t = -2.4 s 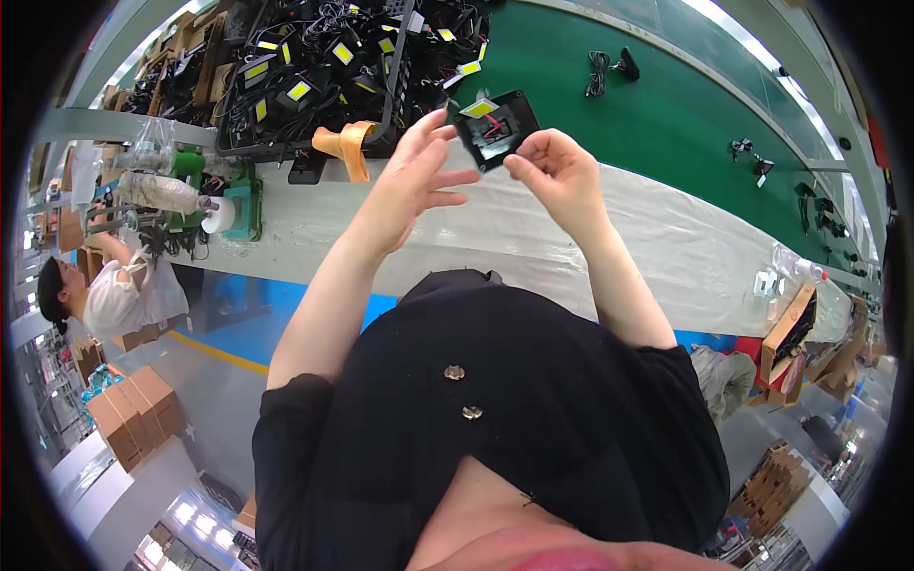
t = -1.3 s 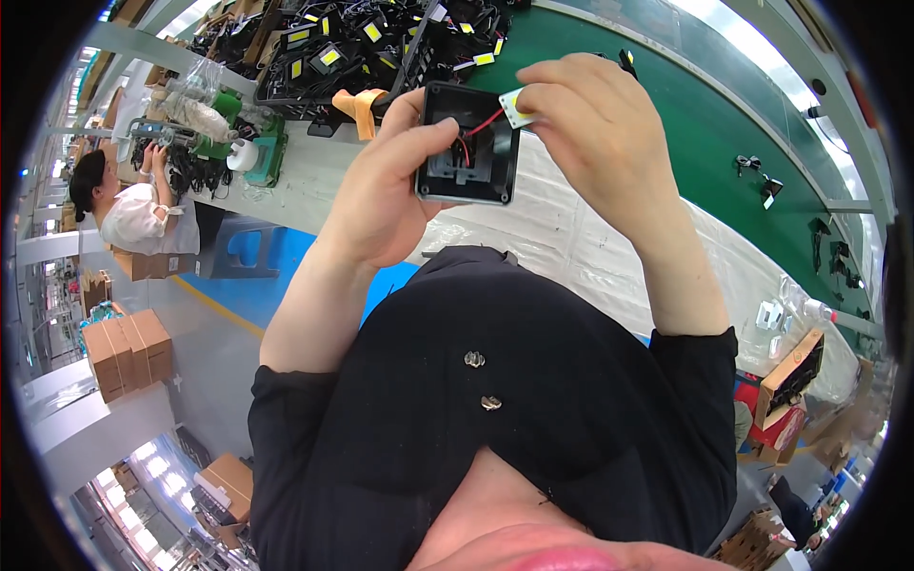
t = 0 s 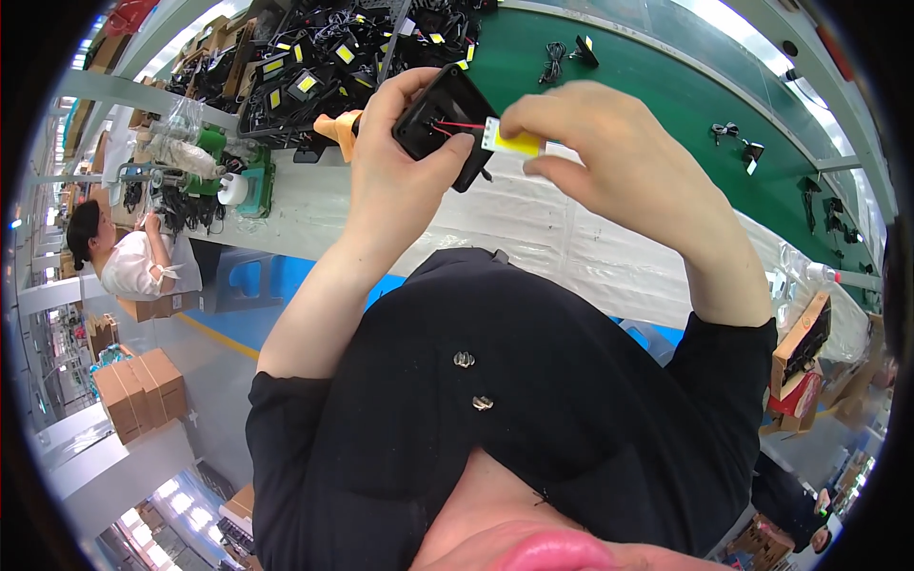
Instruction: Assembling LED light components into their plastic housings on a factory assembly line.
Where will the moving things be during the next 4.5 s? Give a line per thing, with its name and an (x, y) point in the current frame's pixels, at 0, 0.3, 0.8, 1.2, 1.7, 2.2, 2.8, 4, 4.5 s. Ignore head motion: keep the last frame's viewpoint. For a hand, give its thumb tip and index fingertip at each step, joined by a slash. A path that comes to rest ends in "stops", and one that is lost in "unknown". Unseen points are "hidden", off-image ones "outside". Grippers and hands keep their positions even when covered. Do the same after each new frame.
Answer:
black LED lamp housing with wired chip and cable: (448, 127) (447, 116) (451, 127) (469, 134) (469, 155) (473, 159) (419, 168) hidden hidden
left hand: (466, 138)/(438, 80) (451, 112)/(429, 72) (435, 143)/(428, 70) (464, 171)/(438, 69) (448, 170)/(432, 88) (455, 172)/(437, 98) (407, 181)/(383, 92) (434, 185)/(453, 152) (382, 203)/(392, 179)
right hand: (539, 156)/(530, 132) (531, 162)/(520, 142) (508, 157)/(486, 125) (517, 172)/(475, 140) (506, 196)/(469, 158) (485, 154)/(478, 147) (436, 157)/(433, 152) unknown

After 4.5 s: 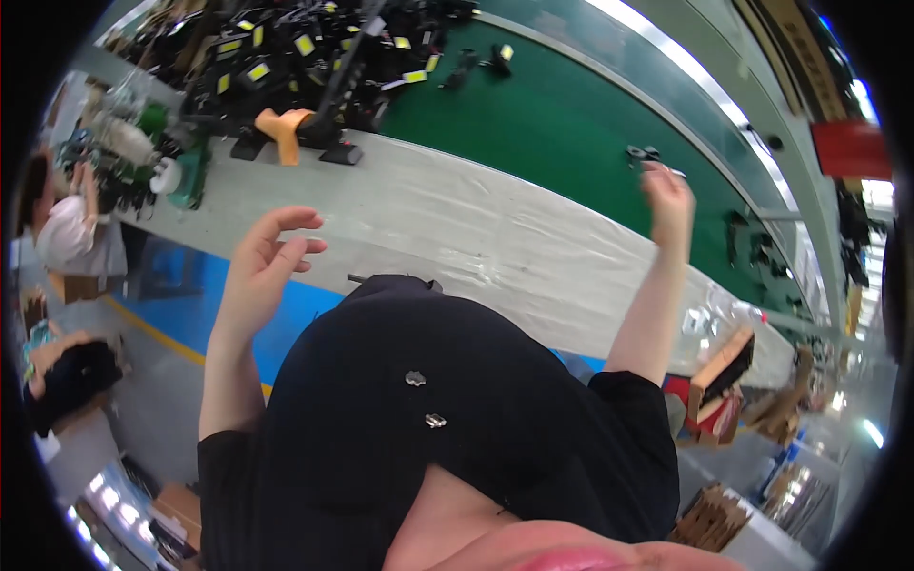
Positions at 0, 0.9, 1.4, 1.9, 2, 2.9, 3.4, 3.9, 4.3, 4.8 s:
black LED lamp housing with wired chip and cable: (500, 60) (475, 43) (328, 166) (270, 240) (255, 245) (187, 254) (145, 307) (144, 351) (150, 382) (173, 399)
left hand: (302, 241)/(314, 213) (304, 202)/(309, 185) (350, 146)/(351, 123) (298, 203)/(293, 173) (286, 205)/(278, 175) (234, 217)/(210, 176) (192, 250)/(155, 205) (200, 291)/(155, 218) (230, 324)/(162, 229) (233, 284)/(197, 226)
right hand: (653, 177)/(651, 166) (487, 59)/(484, 55) (380, 205)/(363, 196) (353, 192)/(316, 163) (348, 201)/(311, 174) (307, 228)/(276, 204) (279, 283)/(251, 245) (289, 260)/(252, 232) (318, 268)/(267, 243) (305, 296)/(244, 285)

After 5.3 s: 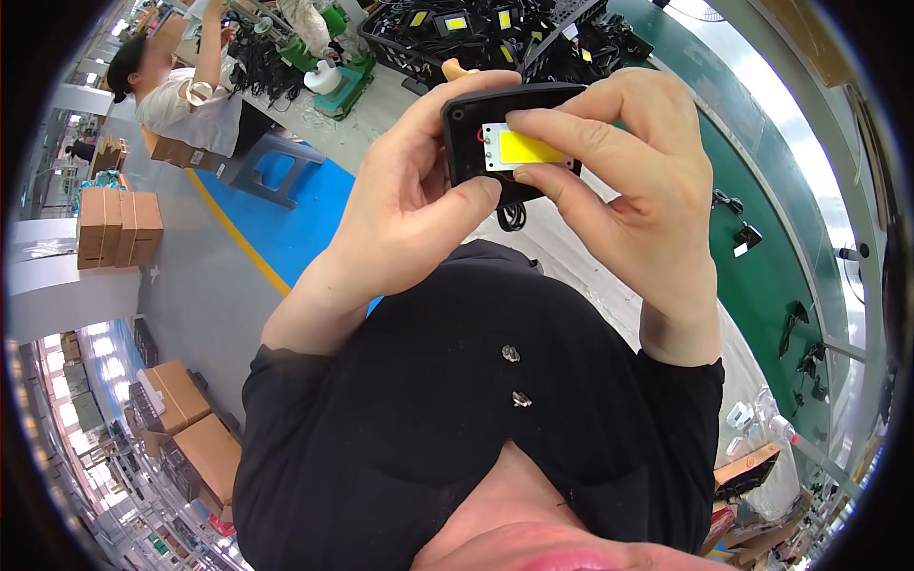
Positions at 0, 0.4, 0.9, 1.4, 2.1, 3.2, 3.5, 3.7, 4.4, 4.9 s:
black LED lamp housing with wired chip and cable: (511, 143) (515, 153) (523, 169) (513, 190) (490, 163) outside hidden hidden hidden hidden
black LED lamp housing with wired chip and cable: (748, 237) (748, 237) (748, 237) (748, 237) (748, 237) (748, 237) (748, 237) (748, 237) (805, 194) (621, 163)
left hand: (495, 179)/(508, 75) (501, 198)/(516, 87) (508, 212)/(526, 95) (537, 254)/(510, 101) (475, 177)/(466, 86) outside outside (483, 74)/(492, 64) (558, 132)/(567, 124) (654, 169)/(662, 132)
right hand: (549, 170)/(534, 122) (550, 172)/(535, 129) (554, 195)/(539, 149) (549, 219)/(528, 172) (561, 193)/(593, 88) (593, 243)/(596, 230) (612, 244)/(616, 233) (680, 213)/(697, 202) (706, 192)/(703, 193) (664, 202)/(688, 173)

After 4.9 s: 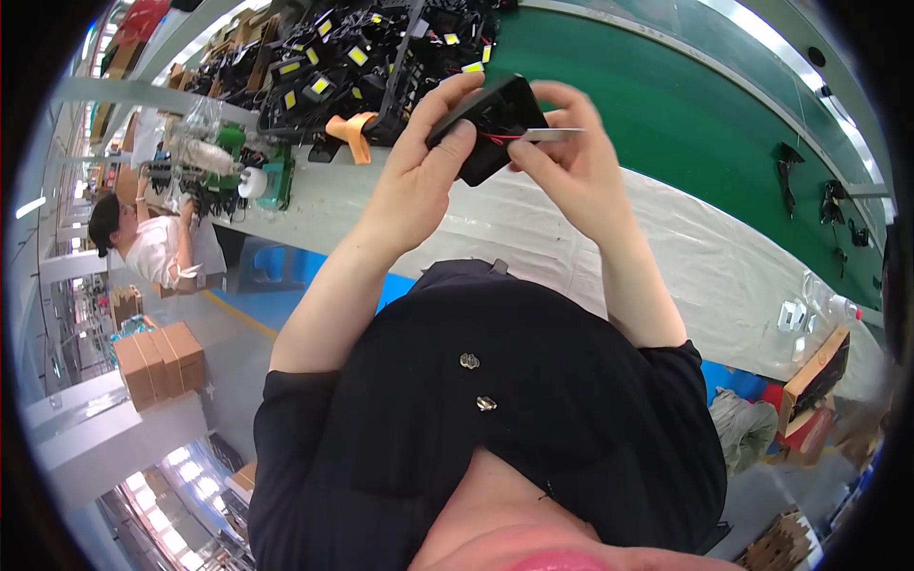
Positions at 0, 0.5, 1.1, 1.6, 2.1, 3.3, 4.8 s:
black LED lamp housing with wired chip and cable: (488, 128) (354, 196) (326, 226) (320, 234) (346, 245) (368, 225) hidden
left hand: (469, 127)/(470, 82) (388, 178)/(371, 131) (382, 182)/(371, 149) (388, 242)/(374, 152) (404, 276)/(399, 166) (393, 207)/(382, 167) (381, 149)/(388, 117)
right hand: (517, 147)/(535, 98) (458, 213)/(463, 197) (460, 193)/(433, 180) (448, 215)/(422, 197) (440, 236)/(407, 214) (422, 191)/(424, 185) (501, 94)/(496, 107)

